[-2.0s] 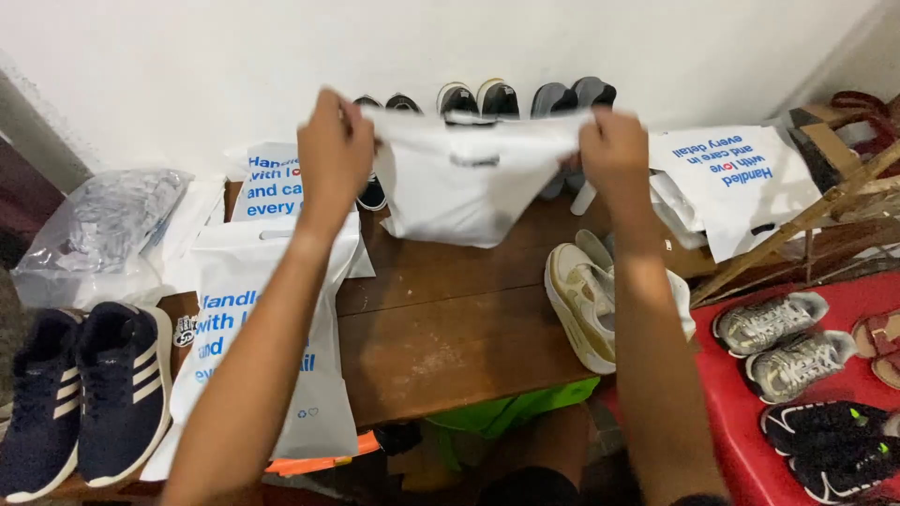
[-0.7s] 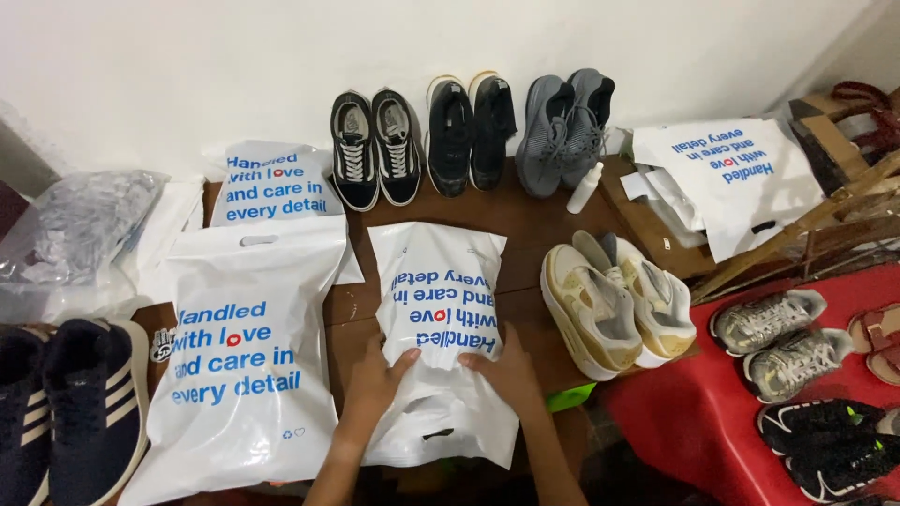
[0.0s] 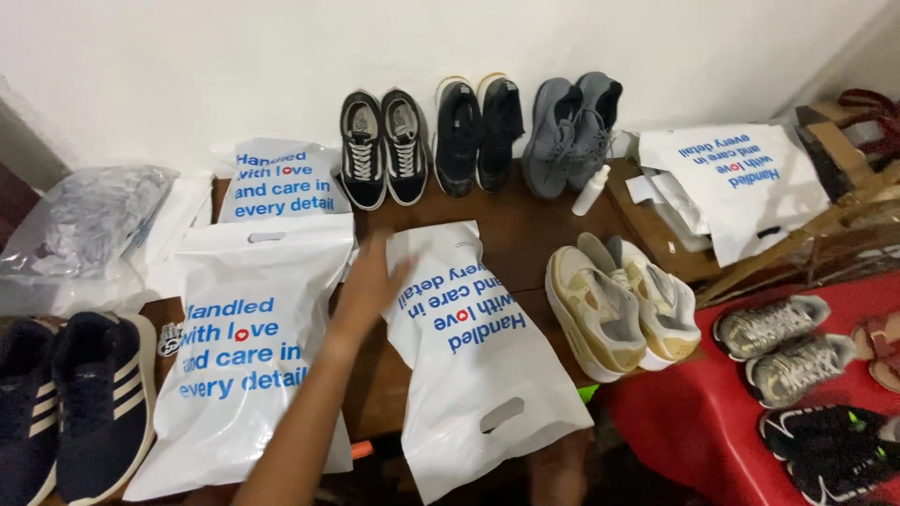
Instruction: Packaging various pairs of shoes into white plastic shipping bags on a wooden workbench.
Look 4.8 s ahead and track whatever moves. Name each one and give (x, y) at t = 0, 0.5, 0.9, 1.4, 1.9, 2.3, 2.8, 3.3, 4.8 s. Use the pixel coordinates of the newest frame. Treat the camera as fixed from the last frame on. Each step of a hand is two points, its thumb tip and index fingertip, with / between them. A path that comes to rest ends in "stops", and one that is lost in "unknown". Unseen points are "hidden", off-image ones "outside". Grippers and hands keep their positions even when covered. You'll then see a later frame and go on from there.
filled white printed shipping bag: (475, 349) (471, 338) (469, 333) (450, 306) (444, 309) (447, 318) (450, 315) (451, 311) (445, 319)
left hand: (414, 258)/(388, 237) (397, 263)/(381, 268) (391, 368)/(383, 389) (425, 328)/(384, 304) (390, 232)/(369, 244) (382, 264)/(386, 267) (380, 222)/(376, 233) (378, 217)/(381, 222) (366, 225)/(371, 226)
right hand: (602, 476)/(578, 453) (559, 496)/(562, 467) (528, 385)/(543, 351) (488, 252)/(511, 264) (518, 333)/(516, 349) (499, 269)/(497, 273) (494, 215)/(500, 222) (451, 185)/(457, 154) (377, 229)/(359, 201)

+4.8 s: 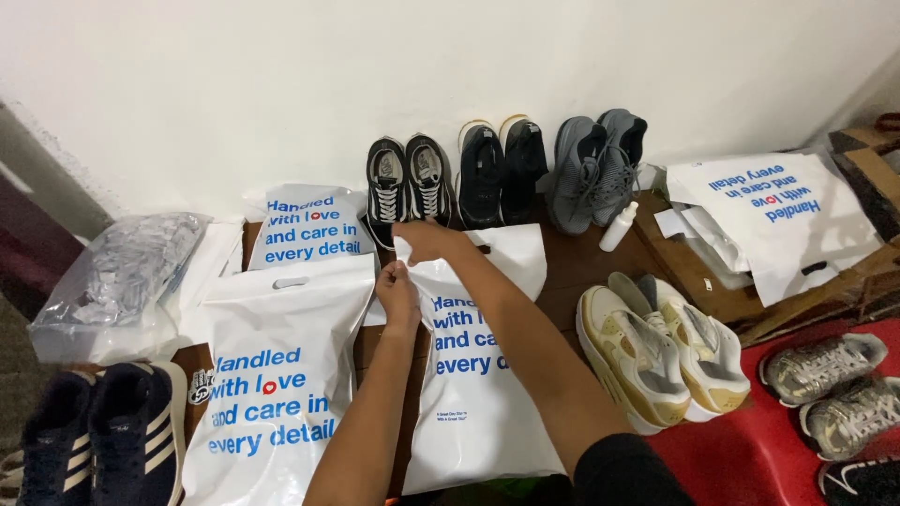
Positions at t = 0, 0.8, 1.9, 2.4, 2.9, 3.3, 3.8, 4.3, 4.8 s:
filled white printed shipping bag: (481, 358) (480, 365) (480, 356) (493, 360) (475, 372) (472, 383) stops
pair of navy sneakers with white stripes: (98, 439) (98, 439) (98, 439) (98, 439) (98, 439) (98, 439) (98, 439) (133, 466) (51, 391)
left hand: (399, 262)/(404, 264) (396, 268)/(399, 270) (403, 262)/(407, 267) (444, 305)/(417, 312) (444, 381)/(416, 351) (120, 406)/(83, 398) (277, 470)/(243, 439) (312, 485)/(276, 444) (282, 478)/(241, 441)
right hand: (410, 265)/(391, 238) (519, 259)/(511, 232) (537, 249)/(545, 235) (545, 280)/(557, 288) (519, 313)/(505, 321) (581, 345)/(582, 329) (253, 374)/(225, 365) (135, 392)/(115, 414) (181, 319)/(134, 317)

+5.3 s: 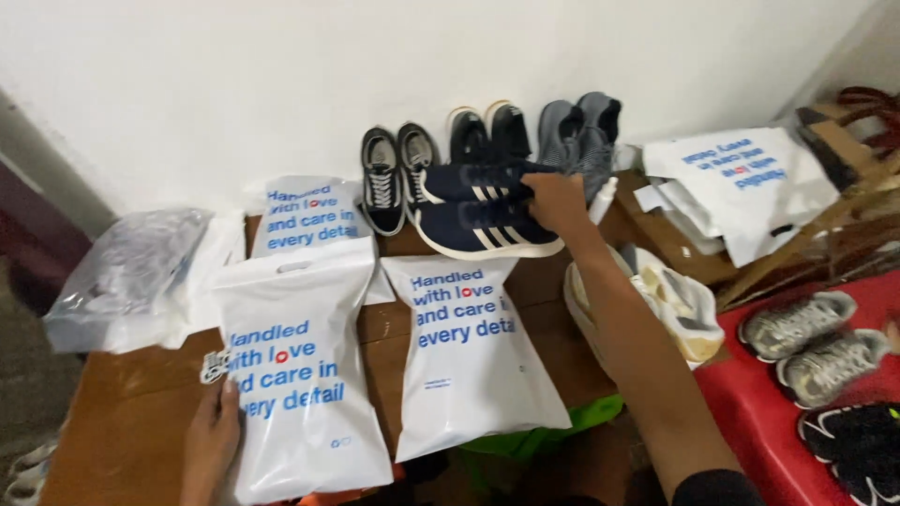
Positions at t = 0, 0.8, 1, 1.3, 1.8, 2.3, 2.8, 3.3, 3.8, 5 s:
filled white printed shipping bag: (468, 349) (468, 349) (468, 349) (468, 349) (468, 349) (468, 349) (468, 349) (472, 344) (422, 352) (337, 351)
larger filled white printed shipping bag: (298, 368) (295, 373) (299, 377) (307, 377) (195, 404) (153, 401) (133, 403) stops
pair of navy sneakers with white stripes: (489, 211) (542, 217) (553, 226) (551, 235) (551, 236) (552, 237) (553, 231) (560, 228) (554, 238) (506, 296)
left hand: (230, 380)/(233, 385) (228, 393)/(232, 396) (232, 374)/(237, 381) (220, 366)/(230, 381) (91, 416)/(93, 421) (47, 410)/(43, 418) (152, 373)/(152, 371) (413, 253)/(394, 268) (337, 277)/(314, 279) (261, 283)/(256, 290)
right hand: (533, 199)/(524, 184) (585, 219)/(582, 197) (599, 225)/(586, 211) (594, 232)/(581, 217) (601, 235)/(580, 224) (605, 236)/(590, 219) (600, 236)/(589, 222) (607, 234)/(598, 218) (601, 243)/(593, 220) (431, 303)/(426, 293)

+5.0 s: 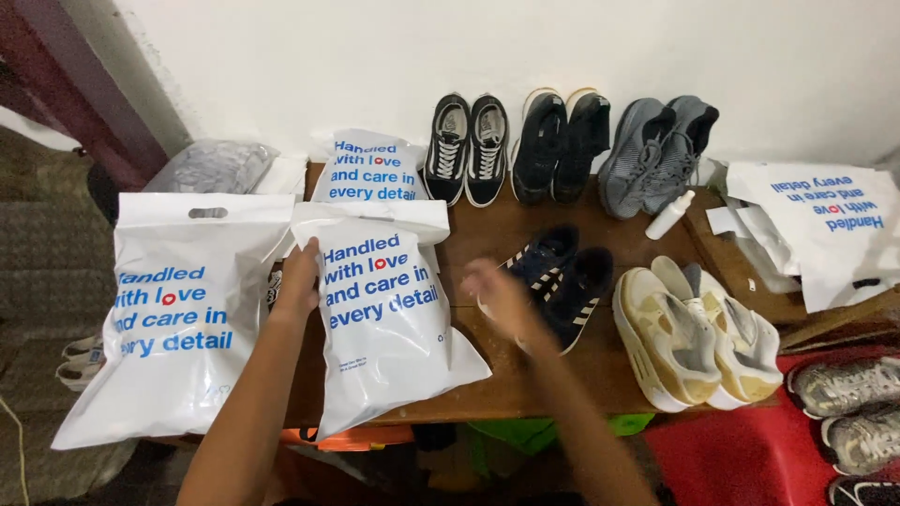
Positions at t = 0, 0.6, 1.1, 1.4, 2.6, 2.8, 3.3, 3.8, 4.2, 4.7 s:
filled white printed shipping bag: (382, 309) (370, 322) (369, 330) (371, 328) (372, 333) (369, 343) stops
larger filled white printed shipping bag: (183, 316) (183, 316) (183, 316) (183, 316) (183, 316) (183, 316) (193, 324) (193, 329) (181, 342) (187, 349)
left hand: (318, 228)/(310, 233) (320, 229)/(306, 226) (297, 252)/(315, 231) (295, 260)/(317, 241) (308, 264)/(312, 249) (223, 244)/(222, 228) (151, 247)/(137, 268) (126, 254)/(126, 260) (67, 258)/(106, 252) (104, 284)/(115, 263)
right hand: (474, 281)/(470, 270) (453, 253)/(468, 232) (456, 269)/(438, 238) (445, 253)/(438, 243) (444, 268)/(440, 251) (432, 240)/(441, 215) (248, 230)/(299, 245) (258, 236)/(287, 235) (272, 231)/(256, 228) (278, 264)/(250, 241)

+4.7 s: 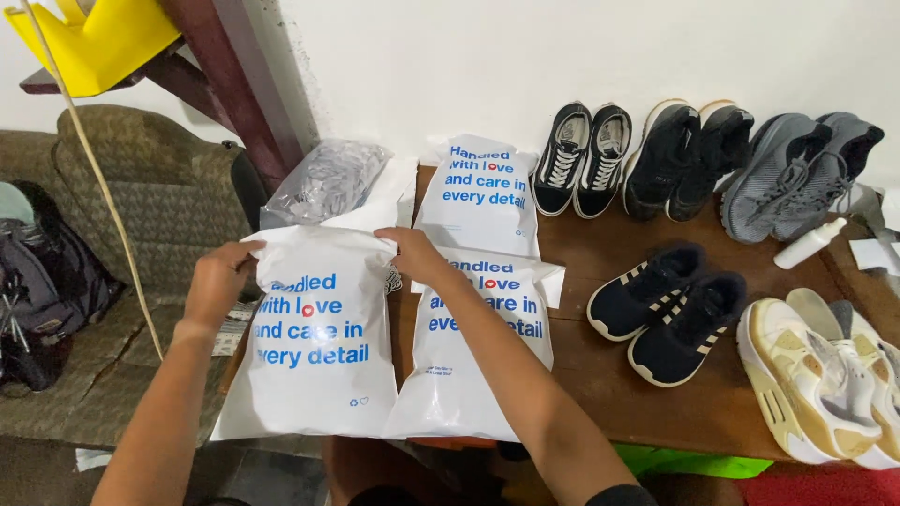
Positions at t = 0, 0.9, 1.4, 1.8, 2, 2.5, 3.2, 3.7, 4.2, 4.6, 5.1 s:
filled white printed shipping bag: (478, 344) (478, 344) (478, 344) (478, 344) (478, 344) (475, 340) (449, 336) stops
larger filled white printed shipping bag: (315, 326) (301, 340) (316, 335) (310, 332) (303, 333) (311, 332) (313, 311) stops
left hand: (250, 261)/(261, 242) (266, 265)/(262, 262) (283, 257)/(279, 260) (260, 254)/(253, 245) (233, 274)/(229, 262) (265, 353)/(249, 337) (271, 238)/(276, 224) (301, 216)/(295, 210) (315, 217)/(307, 210) (309, 197)/(301, 198) (311, 181)/(304, 184)
right hand: (397, 256)/(375, 232) (389, 256)/(385, 248) (399, 259)/(398, 262) (408, 257)/(410, 224) (546, 306)/(557, 277) (515, 358)/(532, 316) (548, 356)/(550, 334) (555, 350)/(546, 337) (557, 347)/(547, 333) (559, 344)/(549, 333) (552, 346)/(541, 337)

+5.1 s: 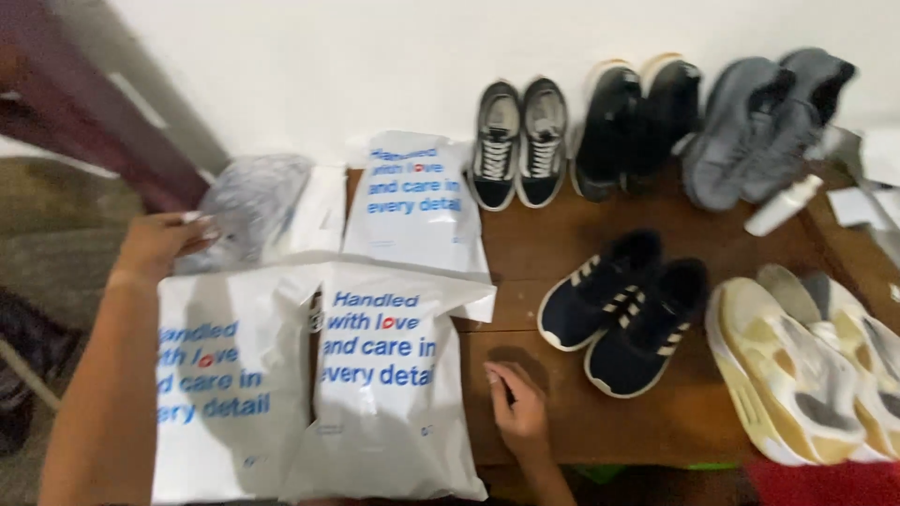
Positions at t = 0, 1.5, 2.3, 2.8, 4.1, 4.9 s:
pair of navy sneakers with white stripes: (624, 312) (624, 312) (603, 333) (590, 352) stops
small white spray bottle: (782, 205) (782, 205) (782, 205) (782, 205) (780, 205) (717, 195)
small white silica gel packets: (191, 218) (626, 382) (660, 306) (649, 287) hidden hidden
left hand: (211, 220)/(206, 222) (602, 395)/(617, 326) (599, 348)/(539, 318) (546, 361)/(520, 346) (571, 395)/(528, 349) (570, 393)/(531, 349)
right hand: (494, 375)/(484, 364) (609, 372)/(605, 373) (676, 301)/(661, 311) (658, 277)/(655, 287) (804, 197)/(859, 186) (717, 211)/(743, 203)

